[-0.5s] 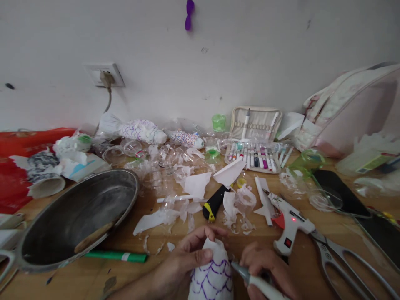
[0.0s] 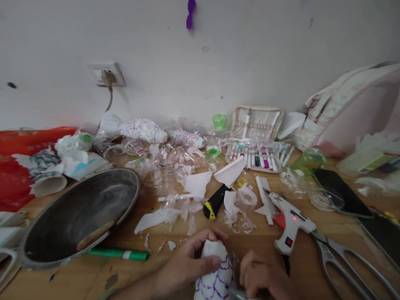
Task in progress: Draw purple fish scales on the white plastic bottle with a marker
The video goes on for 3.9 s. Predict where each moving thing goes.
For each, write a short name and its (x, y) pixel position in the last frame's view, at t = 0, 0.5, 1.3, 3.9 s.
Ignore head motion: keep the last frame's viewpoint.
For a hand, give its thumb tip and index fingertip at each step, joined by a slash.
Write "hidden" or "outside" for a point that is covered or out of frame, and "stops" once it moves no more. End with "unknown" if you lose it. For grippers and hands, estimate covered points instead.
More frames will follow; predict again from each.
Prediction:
left hand: (220, 263)/(217, 249) (217, 255)/(220, 246) (217, 253)/(219, 245) (220, 259)/(217, 247)
right hand: outside (243, 289)/outside unknown

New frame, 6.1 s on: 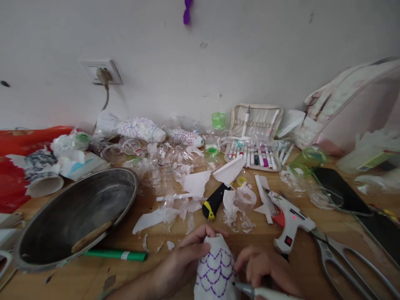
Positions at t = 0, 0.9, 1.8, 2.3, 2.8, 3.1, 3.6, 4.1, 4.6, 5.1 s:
white marker with purple tip: (269, 294) (260, 298) (279, 294) (279, 294) (276, 295) (267, 296) (256, 298) (251, 299) (270, 298) (304, 290)
left hand: (212, 248)/(214, 243) (216, 251)/(213, 248) (214, 254)/(214, 249) (214, 254)/(215, 253) (211, 251)/(213, 247) (209, 244)/(215, 247) (216, 253)/(216, 256) stops
right hand: outside/(255, 295) outside/(246, 297) (255, 290)/(252, 288) (255, 291)/(251, 290) (267, 298)/(260, 291) outside/(252, 294) outside/(243, 298) outside outside/(250, 296) (257, 287)/(254, 286)

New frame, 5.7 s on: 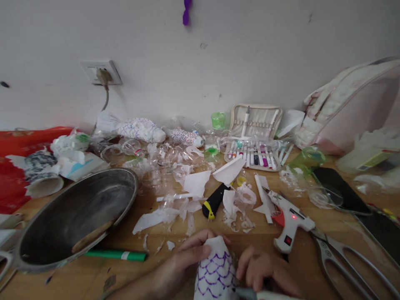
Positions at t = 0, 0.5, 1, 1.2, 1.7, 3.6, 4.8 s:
white marker with purple tip: (269, 296) (247, 298) (236, 299) (238, 299) (260, 298) outside (283, 295)
left hand: (211, 250)/(217, 251) (214, 252)/(220, 251) (214, 251)/(220, 252) (214, 252)/(218, 254) (213, 251)/(220, 250) (216, 257)/(221, 248) (212, 257)/(218, 248)
right hand: outside/(255, 298) outside outside outside outside outside (257, 293)/(253, 290)

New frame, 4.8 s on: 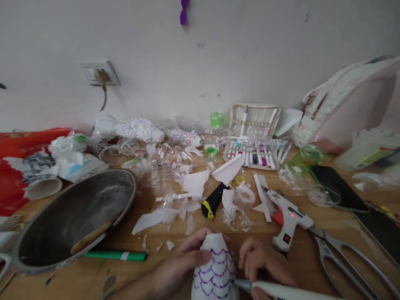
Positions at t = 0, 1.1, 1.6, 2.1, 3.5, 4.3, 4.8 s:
white paper-covered bottle with purple scales: (214, 270) (213, 270) (213, 270) (213, 270) (211, 271) (209, 276) (210, 281)
white marker with purple tip: (281, 292) (245, 298) (251, 298) (279, 297) (249, 297) outside outside
left hand: (211, 256)/(218, 247) (215, 262)/(221, 246) (214, 259)/(220, 245) (215, 260)/(219, 246) (207, 259)/(212, 242) stops
right hand: (256, 291)/(251, 287) outside/(238, 299) outside/(242, 299) outside/(249, 299) outside outside (250, 294)/(248, 296)

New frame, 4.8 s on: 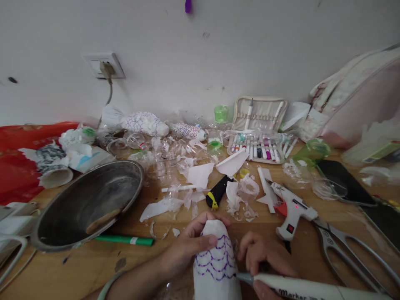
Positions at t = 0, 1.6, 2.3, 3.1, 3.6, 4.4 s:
white marker with purple tip: (303, 289) (266, 284) (285, 282) (312, 279) (293, 288) (308, 281)
left hand: (218, 241)/(217, 229) (220, 237)/(216, 228) (219, 236)/(216, 228) (219, 236)/(216, 227) (220, 237)/(217, 228) (211, 245)/(218, 230)
right hand: (255, 276)/(252, 278) (246, 286)/(248, 282) unknown

